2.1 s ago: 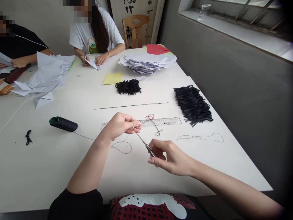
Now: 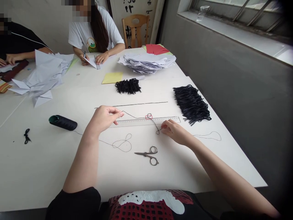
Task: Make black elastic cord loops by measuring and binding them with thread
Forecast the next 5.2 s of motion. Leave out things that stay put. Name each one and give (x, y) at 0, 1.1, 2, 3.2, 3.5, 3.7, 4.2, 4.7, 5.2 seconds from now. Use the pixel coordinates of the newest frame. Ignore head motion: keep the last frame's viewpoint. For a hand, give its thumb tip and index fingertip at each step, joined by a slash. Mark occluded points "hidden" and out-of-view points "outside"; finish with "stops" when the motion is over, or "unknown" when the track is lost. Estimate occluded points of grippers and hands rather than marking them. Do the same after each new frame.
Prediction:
black elastic cord: (146, 117) (129, 128) (129, 122) (140, 116) (140, 115) (141, 114) stops
left hand: (124, 113)/(123, 117) (129, 105)/(129, 111) (133, 103)/(136, 105) (147, 112)/(149, 113) (145, 111)/(147, 113) (146, 111)/(147, 113) (147, 112)/(149, 114) (144, 111)/(146, 113) (147, 113)/(147, 120)
right hand: (163, 129)/(163, 129) (137, 126)/(138, 127) (140, 120)/(143, 121) (145, 107)/(147, 112) (145, 109)/(144, 111) (144, 110)/(145, 114) (146, 106)/(148, 112) (143, 109)/(139, 109) (148, 106)/(152, 111)

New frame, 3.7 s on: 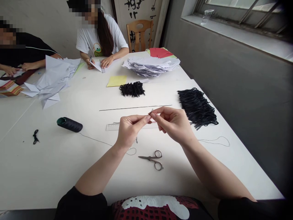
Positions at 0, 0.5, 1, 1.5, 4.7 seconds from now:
black elastic cord: (146, 119) (147, 119) (147, 119) (148, 118) (157, 124)
thin black thread: (131, 150) (131, 151) (131, 151) (132, 151) (137, 152)
left hand: (151, 116)/(153, 117) (153, 117)/(154, 118) (149, 115)/(151, 117) (152, 117)/(152, 125) (120, 115)/(122, 108)
right hand: (149, 114)/(150, 118) (152, 111)/(153, 116) (149, 113)/(145, 113) (154, 110)/(157, 115) (158, 118)/(160, 120)

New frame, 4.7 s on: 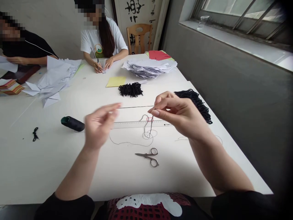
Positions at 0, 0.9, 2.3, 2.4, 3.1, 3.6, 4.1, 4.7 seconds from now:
small metal scissors: (149, 156) (149, 156) (149, 156) (149, 156) (149, 156) (154, 161) (152, 153) (152, 153)
black elastic cord: (149, 119) (173, 116) (153, 125) (154, 125) (150, 130) stops
left hand: (117, 111)/(119, 106) (140, 127)/(138, 134) (154, 127)/(155, 127) (154, 128)/(153, 132) (146, 123)/(146, 127) (149, 126)/(148, 130) (151, 135)/(151, 138) (150, 134)/(150, 138)

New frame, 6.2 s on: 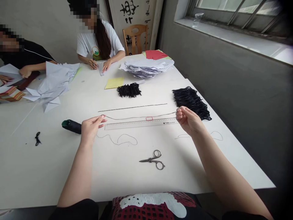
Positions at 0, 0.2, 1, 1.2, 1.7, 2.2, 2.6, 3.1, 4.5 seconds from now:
left hand: (104, 116)/(104, 116) (101, 120)/(101, 120) (102, 123)/(102, 124) (103, 123)/(102, 124) (102, 122)/(101, 122) (101, 122)/(101, 122) (101, 122)/(101, 122) (102, 122)/(101, 122) (98, 124)/(97, 125)
right hand: (179, 107)/(182, 110) (182, 109)/(182, 108) (180, 112)/(180, 112) (176, 119)/(176, 113) (178, 114)/(176, 116) (180, 118)/(178, 115) (175, 122)/(176, 118) stops

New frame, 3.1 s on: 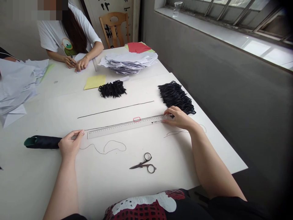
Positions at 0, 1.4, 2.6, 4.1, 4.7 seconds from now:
black elastic cord: (125, 122) (127, 123) (124, 124) (119, 120) (116, 111)
left hand: (83, 131)/(82, 131) (79, 134)/(78, 135) (90, 133)/(80, 129) (89, 130)/(81, 127) (88, 122)/(81, 119)
right hand: (163, 121)/(165, 116) (162, 121)/(165, 117) (163, 121)/(158, 120) (158, 117)/(154, 111) (161, 111)/(151, 103)

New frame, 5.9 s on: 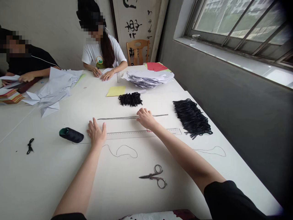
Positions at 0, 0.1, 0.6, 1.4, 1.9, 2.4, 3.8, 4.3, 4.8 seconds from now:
black elastic cord: (132, 118) (132, 118) (139, 119) (131, 114) (140, 122) (153, 108) (152, 110) (159, 102) (168, 97)
black elastic cord: (132, 117) (132, 117) (139, 119) (130, 114) (140, 122) (152, 108) (152, 109) (159, 102) (168, 97)
left hand: (104, 123)/(93, 119) (104, 123)/(94, 119) (132, 111)/(139, 115) (118, 108)/(119, 112) (140, 120)/(138, 127) (135, 120)/(134, 127) (157, 127)/(168, 132) (155, 128)/(164, 129) (159, 132)/(154, 142)
right hand: (138, 118)/(137, 115) (138, 116)/(137, 116) (143, 116)/(142, 120) (141, 122)/(142, 128) (139, 124)/(134, 121) (169, 101)/(169, 104) (152, 107)/(155, 110) (159, 100)/(162, 103) (168, 94)/(171, 97)

